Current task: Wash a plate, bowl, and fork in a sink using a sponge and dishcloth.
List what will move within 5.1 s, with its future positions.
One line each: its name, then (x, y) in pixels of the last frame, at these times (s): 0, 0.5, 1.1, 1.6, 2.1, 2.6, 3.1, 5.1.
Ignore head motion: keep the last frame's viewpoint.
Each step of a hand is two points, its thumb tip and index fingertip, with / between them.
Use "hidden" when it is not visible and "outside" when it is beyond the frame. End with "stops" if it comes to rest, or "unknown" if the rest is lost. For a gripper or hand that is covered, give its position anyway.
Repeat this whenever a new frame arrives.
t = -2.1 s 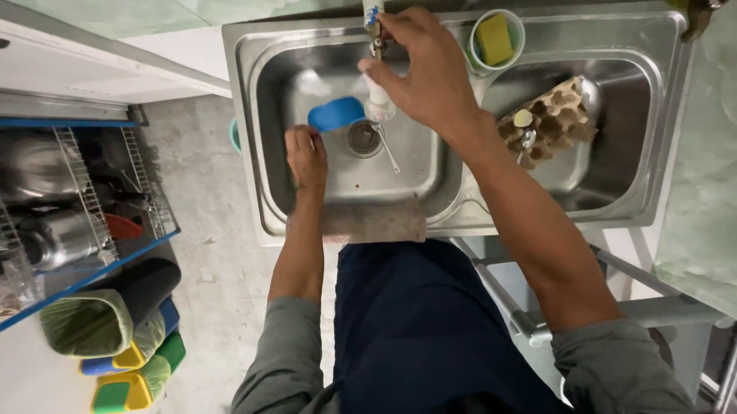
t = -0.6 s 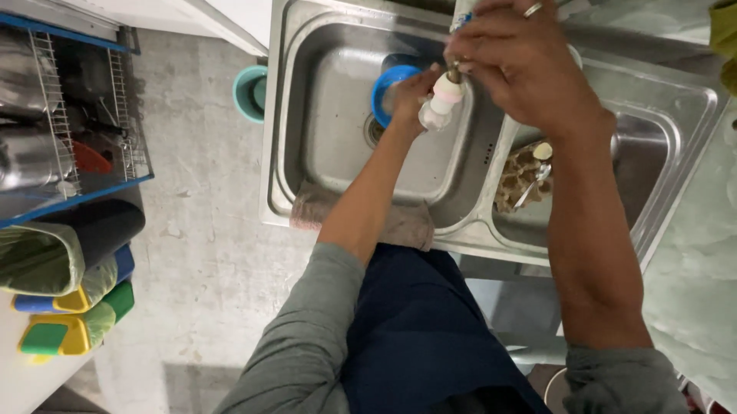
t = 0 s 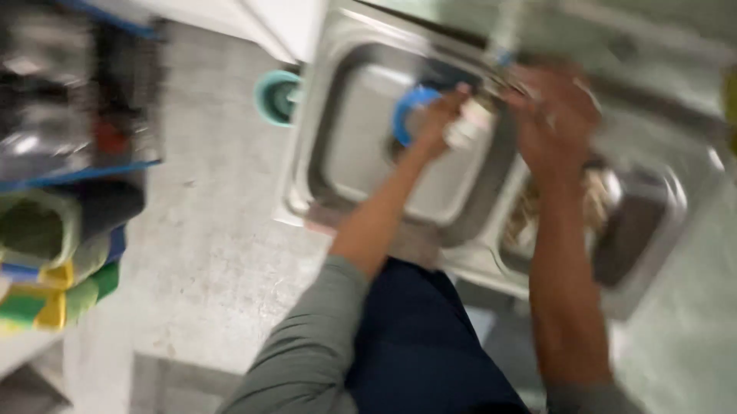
left hand: (463, 102)/(467, 85) (471, 144)/(458, 107) (475, 122)/(471, 97) (460, 151)/(451, 121) (461, 93)/(490, 99) (476, 138)/(475, 81) (444, 157)/(447, 133) (486, 129)/(484, 105)
right hand: (511, 92)/(521, 78) (442, 101)/(438, 91) (407, 175)/(409, 153) (433, 84)/(435, 86) (462, 112)/(447, 105) (429, 132)/(428, 107) (427, 123)/(442, 83) (450, 117)/(465, 94)

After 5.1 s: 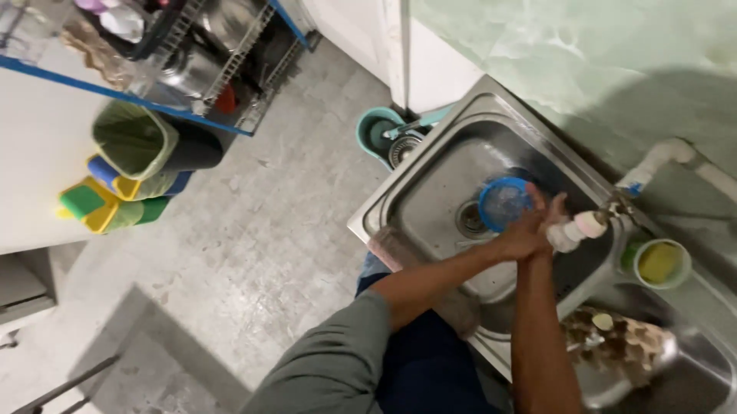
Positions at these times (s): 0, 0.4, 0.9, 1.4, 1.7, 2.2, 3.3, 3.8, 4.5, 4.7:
left hand: (558, 228)/(562, 208) (560, 248)/(575, 213) (526, 229)/(537, 201) (559, 191)/(553, 178) (566, 217)/(559, 214) (572, 195)/(573, 203) (551, 198)/(557, 212) (553, 198)/(560, 213) (559, 196)/(560, 213) (540, 210)/(540, 222)
right hand: (524, 205)/(546, 192) (505, 210)/(525, 187) (522, 203)/(555, 176) (505, 228)/(519, 216) (562, 189)/(530, 189) (534, 227)/(531, 223) (626, 234)/(615, 203) (611, 231)/(614, 203) (599, 240)/(611, 229) (533, 235)/(505, 224)

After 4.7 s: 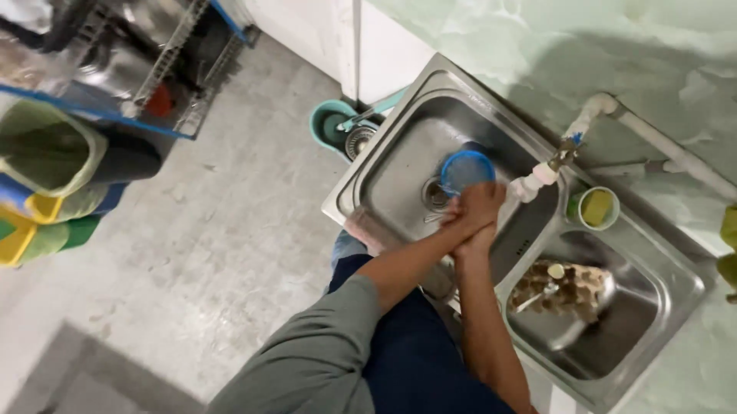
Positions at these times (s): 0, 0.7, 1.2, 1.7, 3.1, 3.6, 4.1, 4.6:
left hand: (503, 180)/(504, 192) (461, 192)/(454, 191) (376, 335)/(397, 305) outside (298, 261)/(306, 261) (323, 208)/(331, 208) (315, 206)/(324, 207) (296, 216)/(304, 216)
right hand: (497, 206)/(471, 199) (436, 225)/(419, 230) (347, 189)/(342, 198) (237, 239)/(232, 217) (174, 32)/(174, 33) (156, 25)/(154, 29) (149, 26)/(147, 30) (156, 12)/(153, 16)

